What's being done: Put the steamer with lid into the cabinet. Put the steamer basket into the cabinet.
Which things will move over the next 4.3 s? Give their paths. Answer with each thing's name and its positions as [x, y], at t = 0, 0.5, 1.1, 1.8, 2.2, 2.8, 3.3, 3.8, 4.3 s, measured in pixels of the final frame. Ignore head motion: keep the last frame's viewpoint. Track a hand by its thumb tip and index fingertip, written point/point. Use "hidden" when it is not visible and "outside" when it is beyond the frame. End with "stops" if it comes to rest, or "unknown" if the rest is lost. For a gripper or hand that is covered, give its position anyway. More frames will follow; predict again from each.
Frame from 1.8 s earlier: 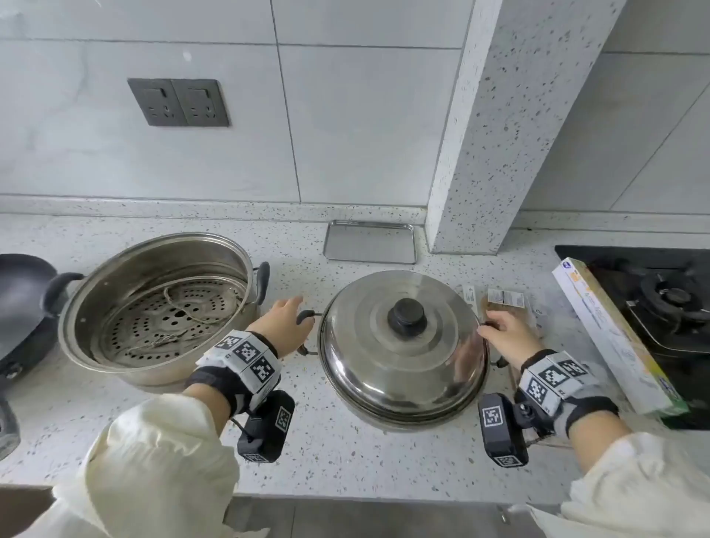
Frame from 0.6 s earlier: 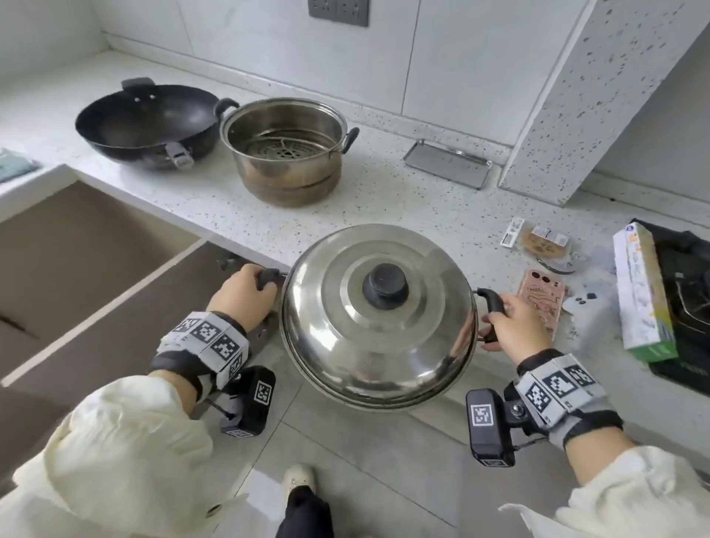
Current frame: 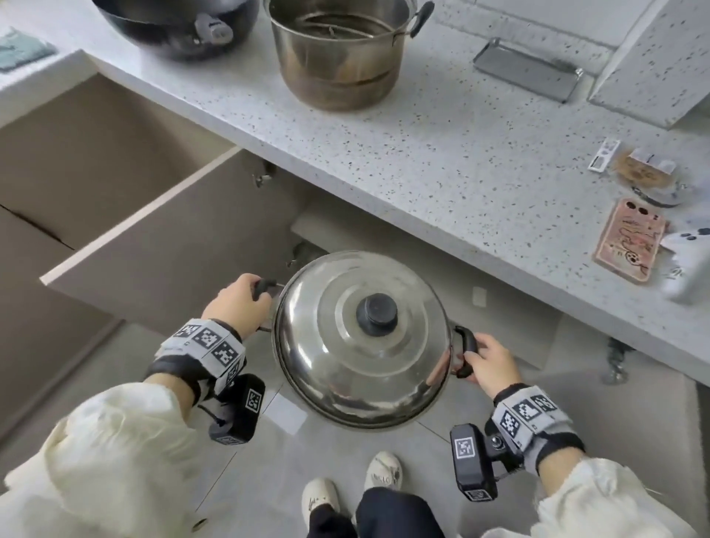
steel steamer pot with lid: [363, 338] [446, 324] [472, 296] [484, 278] [478, 278] stops
open steel steamer basket: [338, 44] [338, 44] [338, 44] [338, 44] [338, 44] [338, 44] [338, 44] [349, 59] [419, 94]
left hand: [266, 292]/[263, 280] [383, 291]/[386, 274] [422, 262]/[424, 249] [433, 248]/[431, 233] [407, 281]/[414, 281] [277, 159]/[299, 154] outside outside outside
right hand: [465, 355]/[463, 336] [520, 355]/[523, 343] [533, 319]/[540, 312] [536, 304]/[550, 299] [474, 316]/[464, 317] [380, 189]/[368, 197] [422, 13]/[433, 16] [419, 22]/[425, 28] [507, 57]/[509, 56]

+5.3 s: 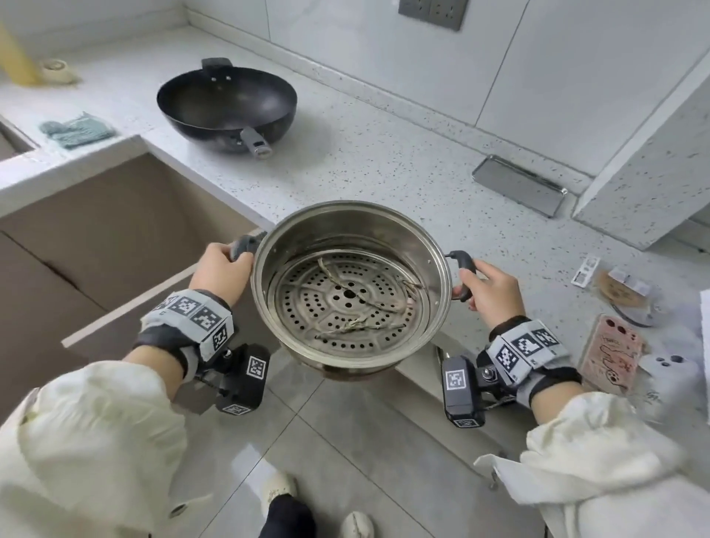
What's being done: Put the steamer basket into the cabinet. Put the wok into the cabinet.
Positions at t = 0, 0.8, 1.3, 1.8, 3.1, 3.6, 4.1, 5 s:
open steel steamer basket: [351, 288] [304, 383] [357, 326] [369, 303] stops
black wok: [227, 106] [227, 106] [227, 106] [227, 106] [227, 106] [227, 106] [235, 105] [233, 122]
left hand: [248, 254]/[249, 267] [217, 358]/[215, 348] [298, 312]/[300, 307] [319, 284]/[323, 283] [302, 311]/[309, 309] [257, 209]/[270, 210] [203, 136]/[216, 142] [287, 138]/[285, 153]
right hand: [461, 271]/[454, 261] [381, 392]/[383, 375] [412, 334]/[420, 325] [421, 309]/[427, 298] [354, 336]/[348, 335] [298, 229]/[288, 233] [239, 137]/[256, 143] [288, 167]/[294, 162]

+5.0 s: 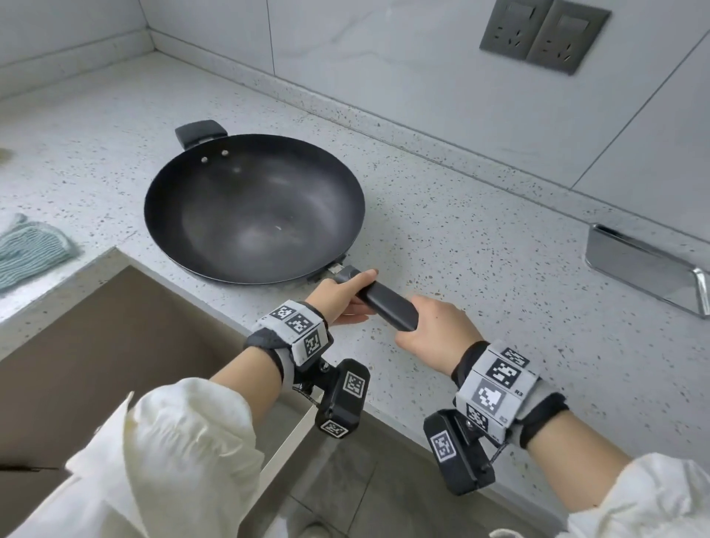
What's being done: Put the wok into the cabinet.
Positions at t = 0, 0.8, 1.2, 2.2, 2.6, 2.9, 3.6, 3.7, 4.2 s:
black wok: [254, 209] outside outside outside outside [418, 534] [428, 470] [430, 463] [436, 446]
left hand: [378, 271]/[371, 288] outside outside outside outside outside [501, 526]/[497, 530] [502, 520]/[498, 525] [475, 517]/[476, 517]
right hand: [395, 328]/[402, 317] outside outside outside outside outside outside outside [515, 534]/[522, 532]

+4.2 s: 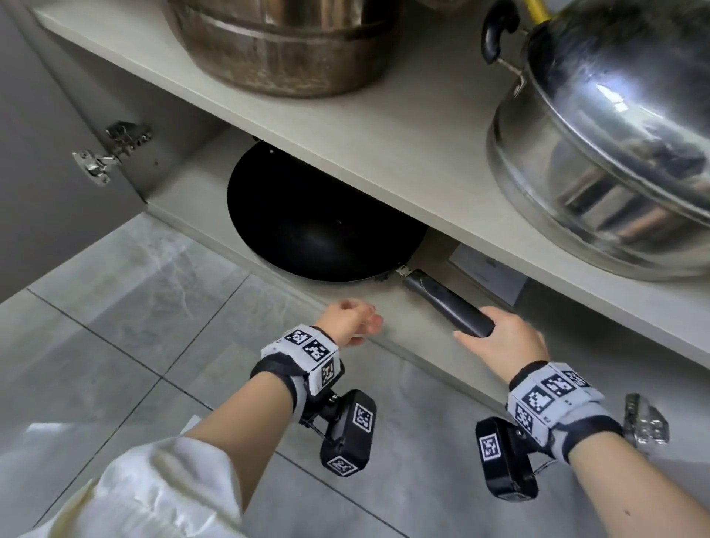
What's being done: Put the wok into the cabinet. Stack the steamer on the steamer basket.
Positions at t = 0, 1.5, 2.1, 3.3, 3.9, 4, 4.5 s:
steel steamer pot with lid: [616, 139] [616, 139] [616, 139] outside outside outside outside
black wok: [325, 216] [364, 213] [339, 207] stops
left hand: [375, 305]/[377, 306] [357, 292]/[366, 289] [571, 36]/[575, 62] outside unknown
right hand: [452, 329]/[467, 327] [498, 299]/[511, 274] [698, 175]/[690, 233] outside outside outside outside

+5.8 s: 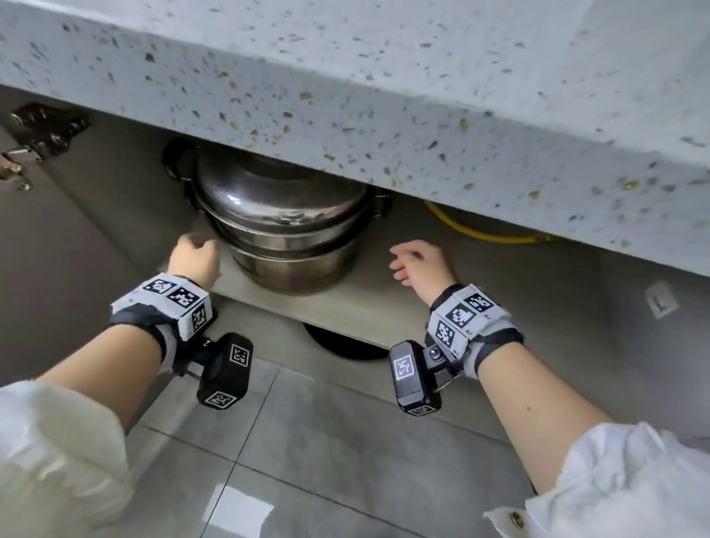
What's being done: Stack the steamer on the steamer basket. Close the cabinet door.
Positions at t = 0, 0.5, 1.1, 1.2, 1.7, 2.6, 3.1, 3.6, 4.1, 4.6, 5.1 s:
beige cabinet door, right-hinged: hidden outside hidden hidden hidden [693, 332] [567, 245] stops
beige cabinet door, left-hinged: [55, 277] [55, 277] [55, 277] [55, 277] [55, 277] [55, 277] [55, 277] outside outside [239, 315] [232, 289]
left hand: [217, 240]/[211, 238] [363, 318]/[378, 309] outside outside outside [487, 284]/[461, 238] [164, 184]/[222, 193] outside outside [160, 241]/[119, 179] [257, 228]/[217, 172]
right hand: [403, 253]/[389, 250] [520, 397]/[515, 429] outside outside outside [629, 345]/[701, 336] [220, 117]/[191, 158] outside outside [197, 3]/outside [186, 19]/outside

